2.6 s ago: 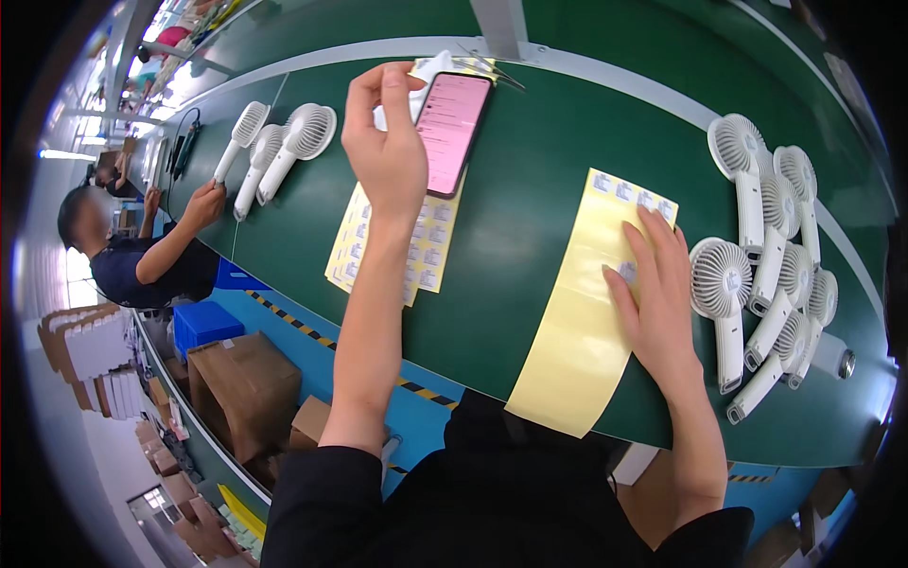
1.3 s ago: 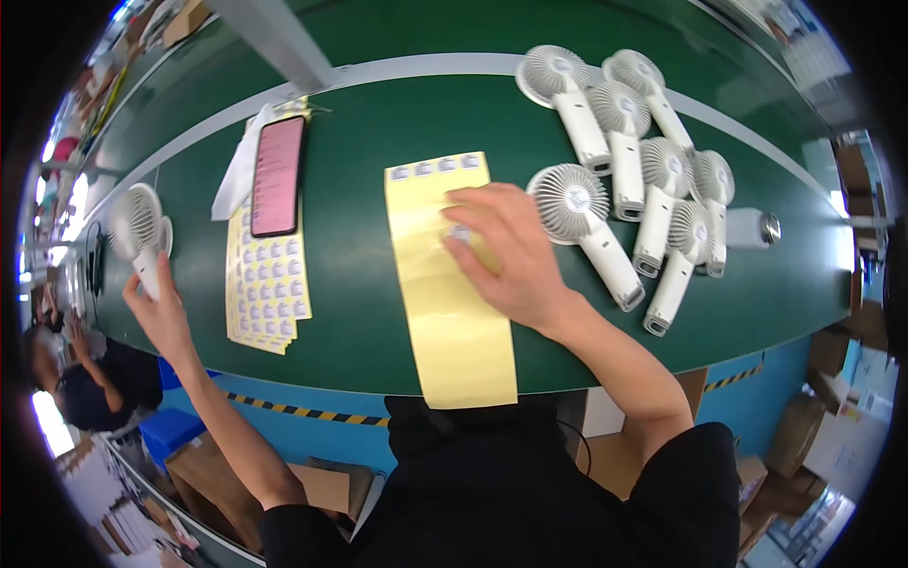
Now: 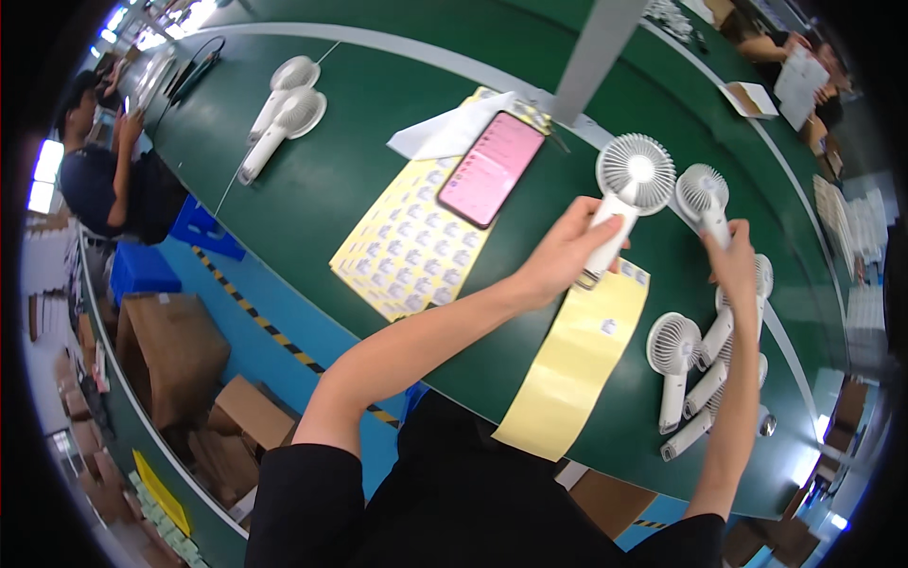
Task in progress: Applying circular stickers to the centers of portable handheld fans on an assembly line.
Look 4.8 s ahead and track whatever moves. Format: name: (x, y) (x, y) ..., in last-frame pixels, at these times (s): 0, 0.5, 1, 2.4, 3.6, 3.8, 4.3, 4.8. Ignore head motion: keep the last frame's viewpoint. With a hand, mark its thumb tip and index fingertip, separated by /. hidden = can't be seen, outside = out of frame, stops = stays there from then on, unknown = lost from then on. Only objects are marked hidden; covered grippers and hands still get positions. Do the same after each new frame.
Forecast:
white handheld fan: (624, 202) (623, 211) (643, 222) (643, 224) (633, 217) (627, 214) (641, 224) (629, 218)
white handheld fan: (707, 203) (763, 163) (763, 163) (763, 163) (763, 163) (763, 163) (763, 163) hidden
white handheld fan: (718, 329) (718, 329) (735, 314) (767, 257) (694, 101) stops
white handheld fan: (763, 280) (763, 280) (763, 280) (763, 280) (763, 280) (761, 281) (757, 284) (729, 248)
left hand: (616, 216)/(615, 218) (611, 224)/(612, 227) (615, 238)/(615, 233) (612, 237)/(610, 231) (621, 232)/(617, 227) (615, 233)/(610, 227) (620, 240)/(615, 232) (611, 235)/(604, 226)
right hand: (702, 230)/(723, 232) (720, 145)/(715, 142) (706, 320)/(727, 343) (715, 252)/(722, 253) (685, 101)/(677, 104) (717, 143)/(714, 141) (747, 298)/(759, 308) (707, 250)/(694, 254)

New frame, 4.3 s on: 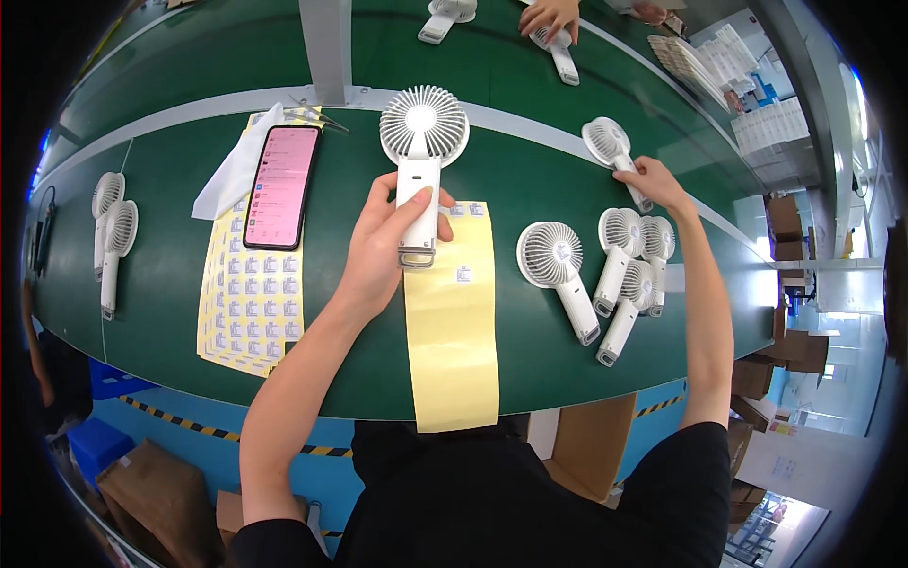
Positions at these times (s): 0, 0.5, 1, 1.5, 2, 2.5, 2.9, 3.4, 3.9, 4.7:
white handheld fan: (421, 163) (412, 166) (411, 168) (412, 167) (410, 167) (407, 168) (407, 168) (404, 164) (393, 161) (397, 161)
white handheld fan: (616, 156) (530, 131) (498, 140) (490, 131) (479, 126) (424, 20) (509, 45) stops
white handheld fan: (559, 274) (559, 274) (559, 274) (559, 274) (559, 274) (559, 274) (559, 274) (562, 272) (540, 192) (547, 178)
left hand: (424, 188)/(423, 183) (418, 188)/(412, 183) (419, 189)/(412, 184) (420, 189)/(413, 184) (419, 187)/(413, 183) (416, 189)/(409, 184) (416, 187)/(410, 184) (411, 185)/(407, 184) (396, 179)/(394, 176) (401, 178)/(397, 178)
right hand: (616, 174)/(634, 178) (528, 149)/(521, 160) (485, 174)/(485, 174) (468, 183)/(484, 172) (465, 185)/(470, 163) (430, 32)/(423, 48) (485, 70)/(487, 72) (553, 302)/(586, 284) (511, 222)/(511, 210) (504, 203)/(502, 194)

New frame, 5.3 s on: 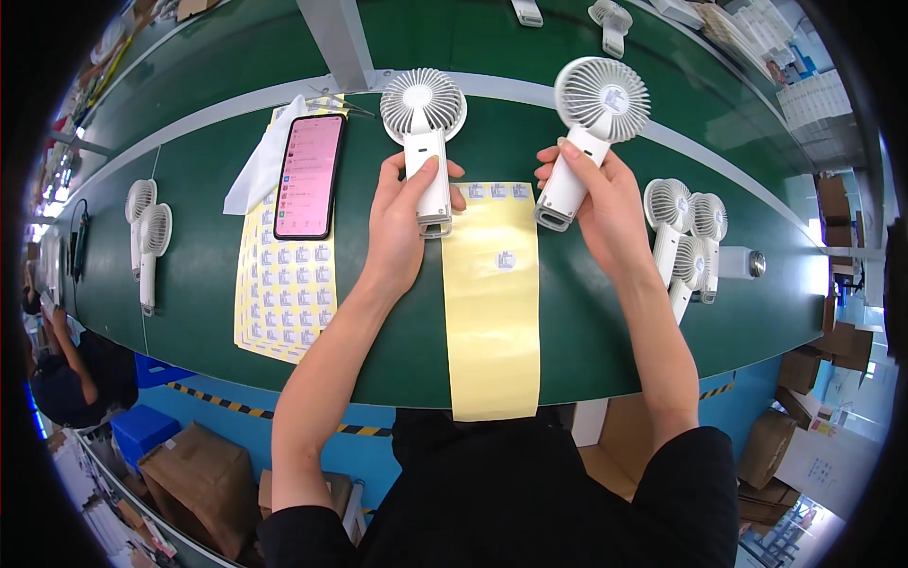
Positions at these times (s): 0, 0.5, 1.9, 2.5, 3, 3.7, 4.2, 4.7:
yellow sticker backing sheet: (492, 302) (492, 302) (492, 302) (478, 286) (471, 274) (478, 272) (469, 276) (458, 289)
white handheld fan: (426, 142) (423, 138) (560, 194) (557, 198) (558, 193) (554, 193) (546, 221) (527, 270)
white handheld fan: (592, 135) (539, 105) (518, 58) stops
left hand: (431, 158)/(429, 156) (430, 156)/(427, 156) (449, 240)/(412, 204) (482, 261)/(484, 191) (474, 230)/(475, 182) (470, 221)/(461, 198) (461, 221)/(454, 197) (459, 235)/(459, 213)
right hand: (566, 142)/(555, 142) (528, 121)/(521, 123) (574, 199)/(540, 198) (548, 218)/(534, 209) (551, 210)/(534, 207) (545, 218)/(531, 209) (536, 240)/(544, 246) (545, 222)/(559, 224)

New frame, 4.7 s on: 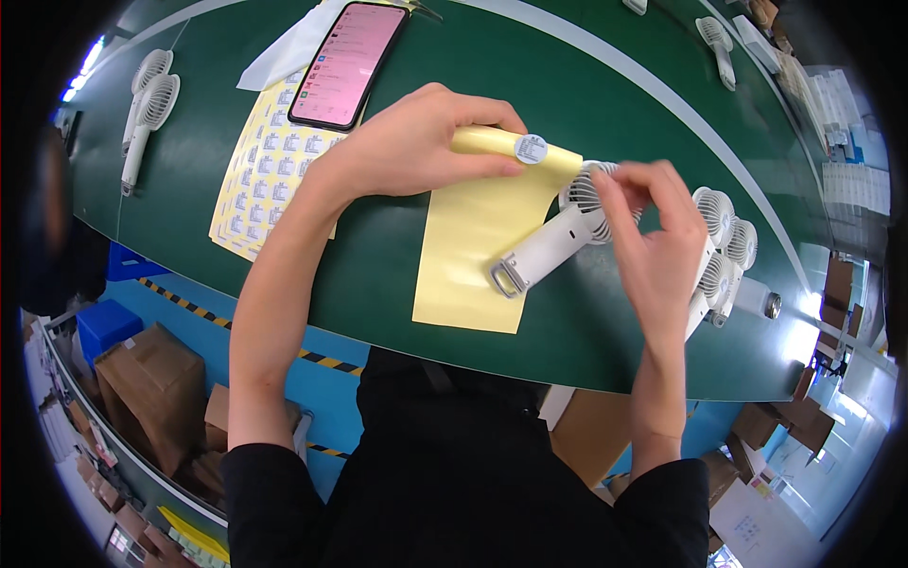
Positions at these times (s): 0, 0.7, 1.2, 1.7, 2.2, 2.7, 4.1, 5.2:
yellow sticker backing sheet: (485, 227) (491, 209) (491, 227) (488, 233) (487, 236) (489, 237) (496, 226) (482, 200)
left hand: (504, 168)/(508, 146) (511, 175)/(509, 141) (501, 176)/(500, 145) (489, 183)/(493, 150) (489, 187)/(493, 154) (490, 188)/(492, 153) (501, 173)/(499, 139) (489, 89)/(492, 54)
right hand: (598, 184)/(613, 191) (613, 200)/(649, 160) (637, 184)/(651, 172) (619, 202)/(625, 200) (619, 202)/(625, 200) (620, 202)/(626, 200) (636, 175)/(649, 188) (542, 134)/(560, 93)

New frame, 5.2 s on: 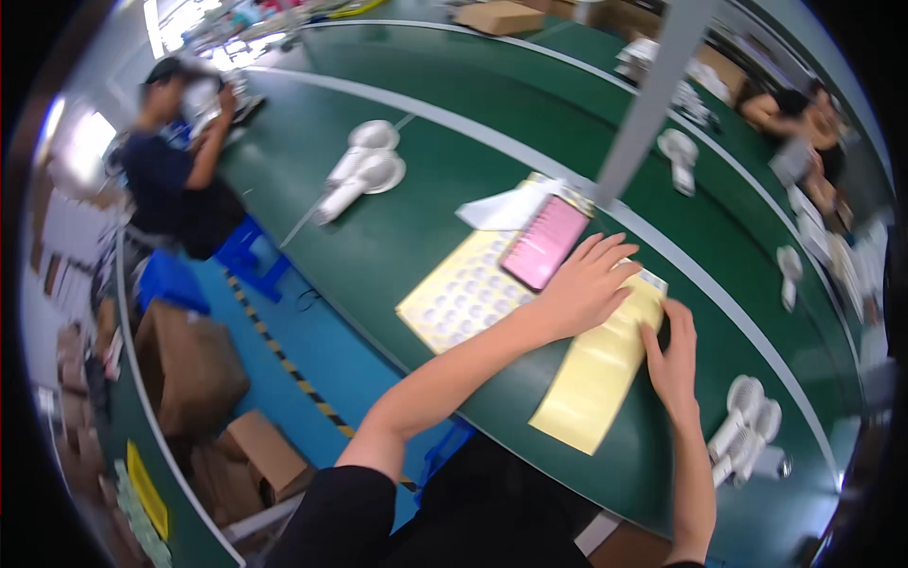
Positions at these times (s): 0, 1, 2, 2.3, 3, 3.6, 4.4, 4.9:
yellow sticker backing sheet: (599, 366) (603, 365) (603, 365) (603, 365) (603, 365) (607, 369) (678, 384) (678, 384)
white handheld fan: (363, 185) (370, 176) (709, 354) (759, 360) (682, 348) (662, 348) (643, 357) (627, 362)
white handheld fan: (363, 148) (354, 149) (703, 328) (706, 346) (717, 381) stops
left hand: (624, 293)/(632, 270) (377, 189)/(351, 184) (682, 383)/(681, 346) (678, 412)/(694, 374) (600, 286)/(587, 246) (623, 333)/(637, 288) (647, 393)/(652, 363) (649, 392)/(647, 388)
right hand: (644, 329)/(662, 302) (630, 364)/(645, 336) (699, 355)/(689, 351) (749, 366)/(739, 359) (677, 362)/(658, 344) (659, 363)/(641, 347) (635, 395)/(625, 372) (618, 405)/(607, 388)

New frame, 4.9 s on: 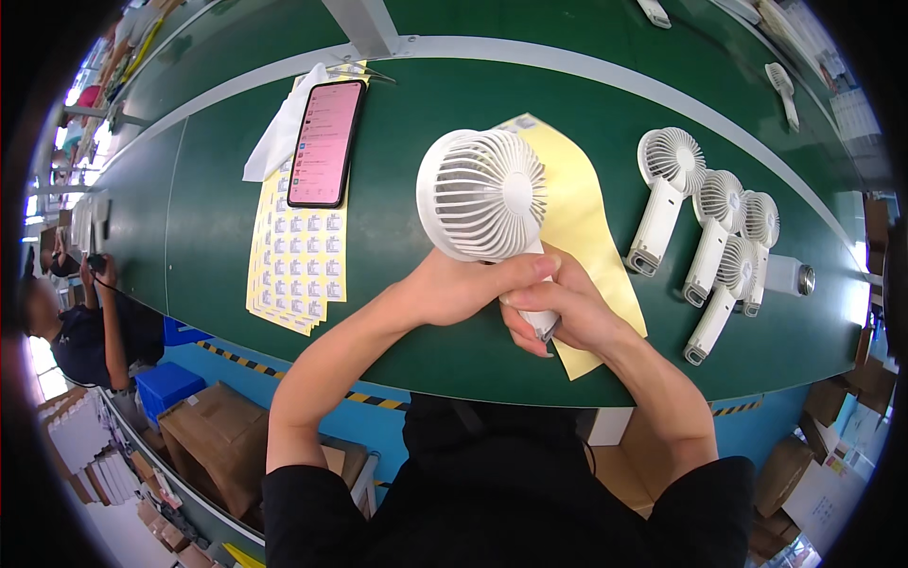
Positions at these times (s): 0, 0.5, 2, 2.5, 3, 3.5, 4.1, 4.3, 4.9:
yellow sticker backing sheet: (582, 234) (582, 234) (496, 224) (481, 239) (475, 241) (474, 242) (450, 224) (434, 230) (419, 284)
white handheld fan: (497, 227) (518, 207) (560, 187) (566, 185) (567, 187) (570, 188) (559, 198) (549, 223) (543, 245)
left hand: (545, 258)/(547, 249) (551, 245)/(556, 215) (434, 119)/(480, 142) (467, 154)/(472, 139) (470, 159)/(477, 139) (474, 161)/(477, 134) (431, 127)/(429, 77) (433, 129)/(432, 81) (471, 158)/(480, 111)
right hand: (510, 291)/(492, 271) (502, 280)/(499, 254) (551, 239)/(550, 227) (570, 217)/(564, 223) (572, 210)/(559, 218) (576, 215)/(557, 217) (554, 223)/(564, 225) (551, 243)/(588, 261) (493, 151)/(493, 136)

